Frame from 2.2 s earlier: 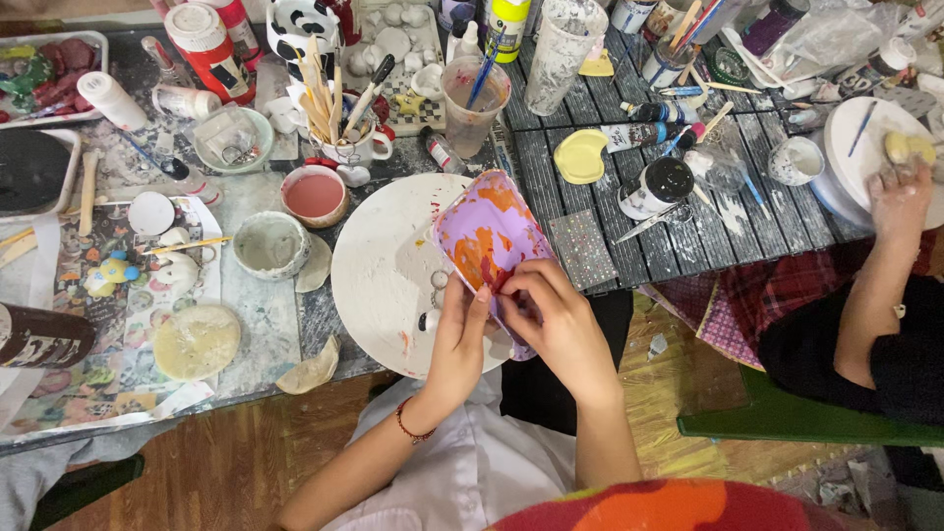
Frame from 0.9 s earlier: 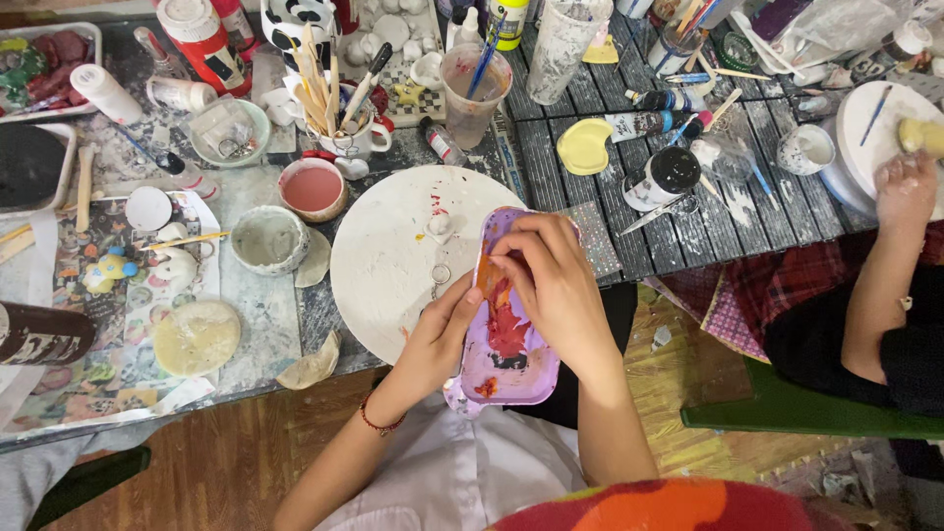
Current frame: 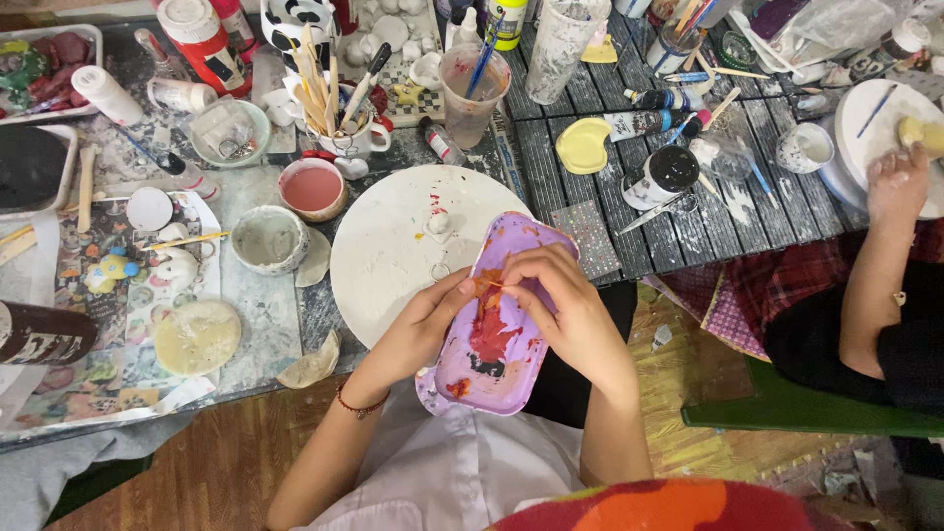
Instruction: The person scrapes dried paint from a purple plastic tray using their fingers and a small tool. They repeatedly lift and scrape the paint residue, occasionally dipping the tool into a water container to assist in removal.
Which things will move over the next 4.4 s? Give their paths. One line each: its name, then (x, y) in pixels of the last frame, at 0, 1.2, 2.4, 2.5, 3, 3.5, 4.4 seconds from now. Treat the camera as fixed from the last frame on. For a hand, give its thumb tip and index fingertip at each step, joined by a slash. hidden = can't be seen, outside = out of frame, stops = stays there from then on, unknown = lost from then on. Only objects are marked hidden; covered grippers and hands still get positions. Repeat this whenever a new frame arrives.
paint-stained purple plastic tray: (501, 316) (494, 301) (510, 283) (512, 276) (509, 258) (504, 255) (497, 256)
left hand: (470, 287)/(493, 273) (460, 277)/(479, 265) (475, 276)/(490, 260) (477, 277)/(489, 254) (482, 287)/(483, 260) (474, 285)/(476, 259) (470, 289)/(474, 266)
right hand: (508, 292)/(516, 279) (499, 297)/(507, 274) (496, 306)/(499, 278) (493, 307)/(504, 276) (499, 293)/(506, 282) (503, 283)/(514, 276) (496, 287)/(509, 278)

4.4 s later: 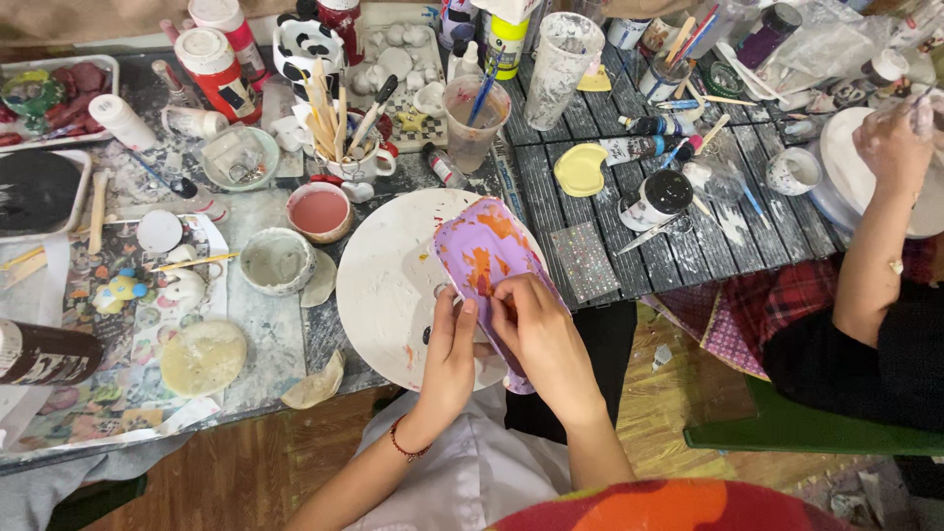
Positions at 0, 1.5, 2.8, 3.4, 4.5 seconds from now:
left hand: (468, 308)/(472, 286) (450, 309)/(455, 282) (445, 305)/(452, 281) (456, 313)/(456, 285) (462, 315)/(454, 289)
right hand: (492, 305)/(505, 296) (501, 307)/(494, 284) (520, 305)/(514, 294) (495, 324)/(502, 305) (491, 317)/(502, 303)

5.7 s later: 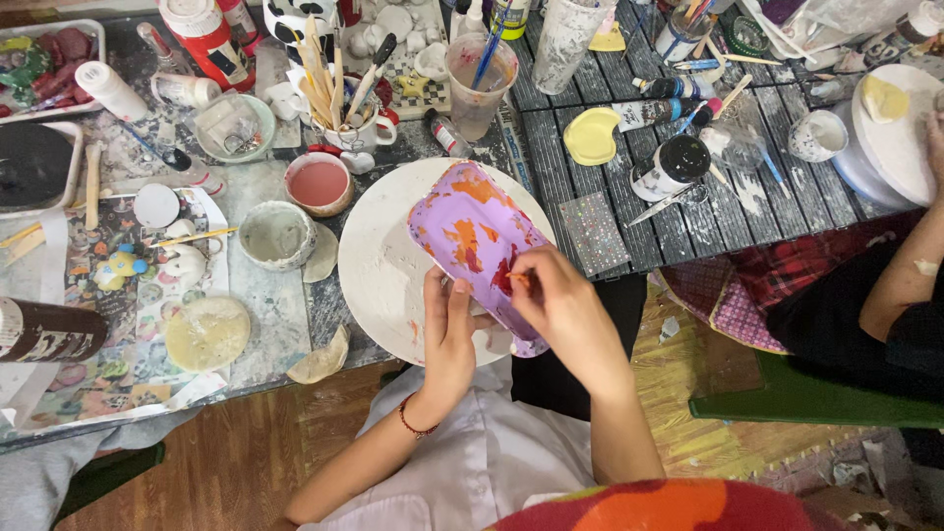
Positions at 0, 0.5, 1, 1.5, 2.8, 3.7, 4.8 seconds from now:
right hand: (513, 287)/(521, 270) (509, 302)/(517, 283) (514, 300)/(518, 284) (514, 309)/(518, 283) (525, 309)/(526, 289) (539, 285)/(549, 273) (553, 274)/(554, 254)

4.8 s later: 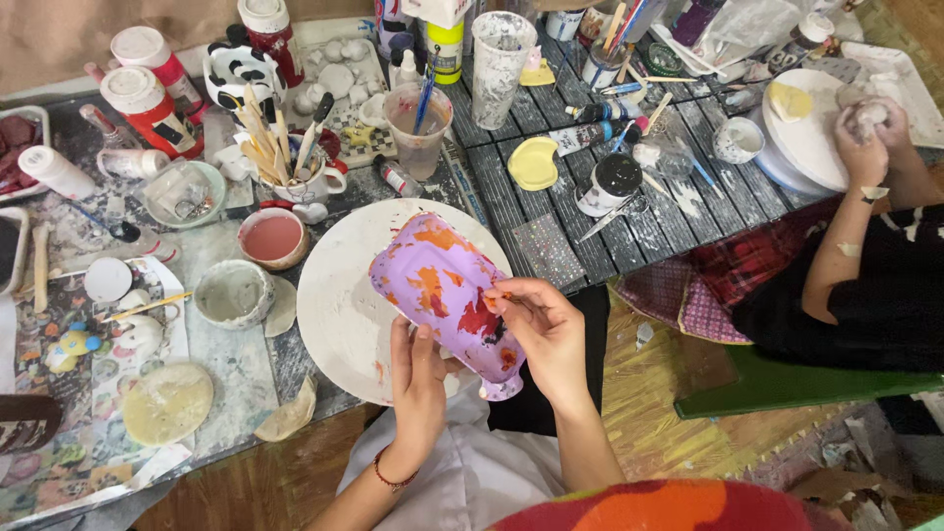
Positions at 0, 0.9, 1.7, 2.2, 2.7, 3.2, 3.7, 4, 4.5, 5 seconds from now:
paint-stained purple plastic tray: (447, 296) (448, 294) (424, 297) (416, 310) (444, 233) (386, 211) (378, 229) (370, 239) (439, 264) (453, 277)
left hand: (422, 335)/(420, 309) (415, 332)/(422, 311) (387, 327)/(396, 307) (384, 341)/(394, 320) (398, 256)/(411, 239) (355, 246)/(361, 224) (346, 272)/(354, 252) (339, 289)/(346, 265) (407, 316)/(409, 285) (440, 328)/(412, 297)
right hand: (502, 306)/(499, 286) (501, 315)/(512, 305) (489, 331)/(502, 314) (457, 338)/(456, 324) (528, 247)/(524, 218) (492, 270)/(514, 216) (474, 317)/(478, 298) (477, 299)/(470, 280) (484, 314)/(498, 270) (490, 316)/(516, 271)

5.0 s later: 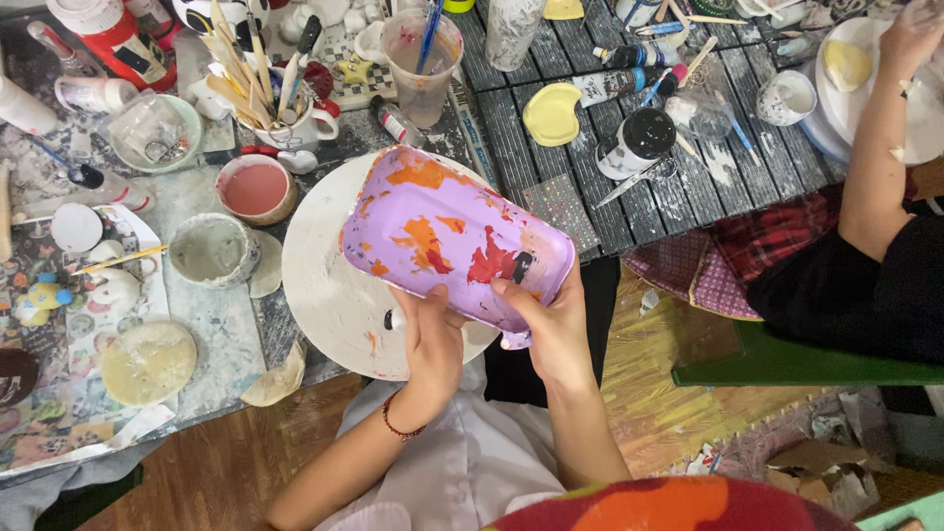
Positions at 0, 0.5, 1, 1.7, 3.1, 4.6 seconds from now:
paint-stained purple plastic tray: (459, 239) (461, 240) (465, 248) (460, 249) (484, 246) (307, 240)
left hand: (441, 292)/(413, 258) (450, 300)/(412, 264) (454, 303)/(414, 271) (452, 309)/(430, 278) (462, 270)/(459, 226) (270, 268)/(266, 232)
right hand: (497, 285)/(529, 236) (500, 282)/(531, 230) (502, 280)/(537, 230) (498, 290)/(542, 236) (516, 298)/(522, 283) (464, 276)/(461, 265)

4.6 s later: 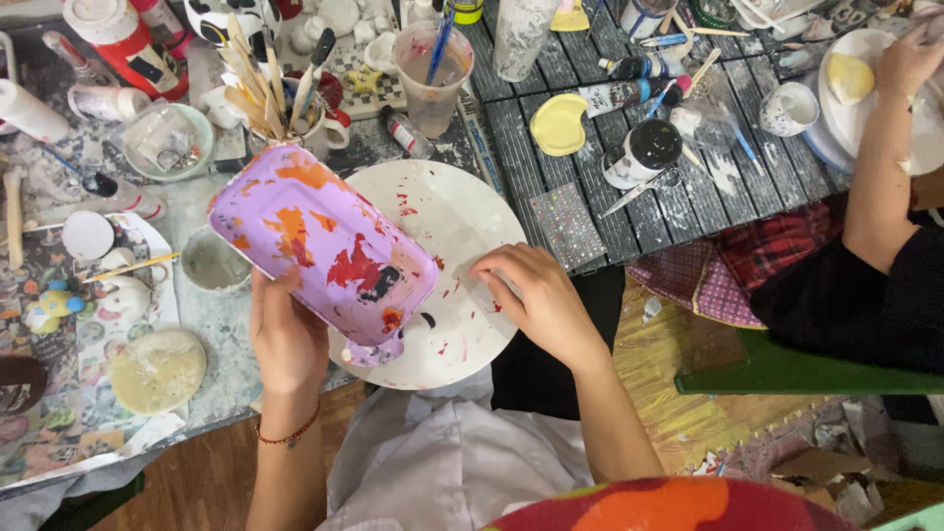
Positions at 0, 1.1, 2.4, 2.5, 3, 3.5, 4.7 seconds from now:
paint-stained purple plastic tray: (325, 245) (442, 243) (326, 236) (329, 235) (427, 222) (496, 240) (511, 250)
left hand: (288, 272)/(285, 236) (455, 298)/(421, 261) (358, 291)/(305, 257) (361, 287)/(306, 252) (428, 269)/(402, 230) (491, 279)/(468, 236) (516, 302)/(482, 264)
right hand: (481, 282)/(479, 271) (579, 283)/(554, 247) (462, 295)/(458, 275) (460, 297)/(457, 276) (484, 297)/(486, 278) (621, 274)/(591, 245) (537, 277)/(597, 228)

